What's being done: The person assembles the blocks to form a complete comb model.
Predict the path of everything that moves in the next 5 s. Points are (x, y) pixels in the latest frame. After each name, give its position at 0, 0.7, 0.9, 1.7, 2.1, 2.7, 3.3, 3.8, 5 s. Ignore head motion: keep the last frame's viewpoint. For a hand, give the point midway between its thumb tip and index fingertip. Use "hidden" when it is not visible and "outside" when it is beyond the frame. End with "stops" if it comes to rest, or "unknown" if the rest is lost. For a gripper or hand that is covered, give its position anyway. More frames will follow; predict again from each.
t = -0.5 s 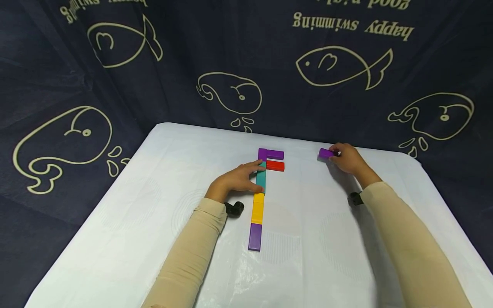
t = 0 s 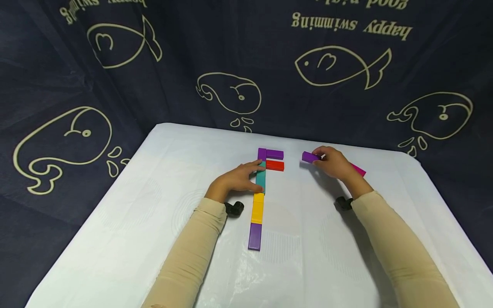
purple rectangular block: (310, 157) (289, 168) (284, 171) (274, 175) stops
right hand: (315, 158) (292, 168) (288, 171) (278, 176) (276, 177) (281, 174) (330, 167) (359, 170) (361, 172)

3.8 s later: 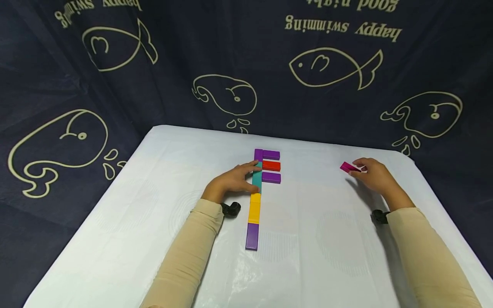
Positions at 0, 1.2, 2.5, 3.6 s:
magenta rectangular block: (350, 169) (350, 170) (317, 165) (281, 179)
right hand: (353, 169) (356, 171) (323, 166) (285, 181)

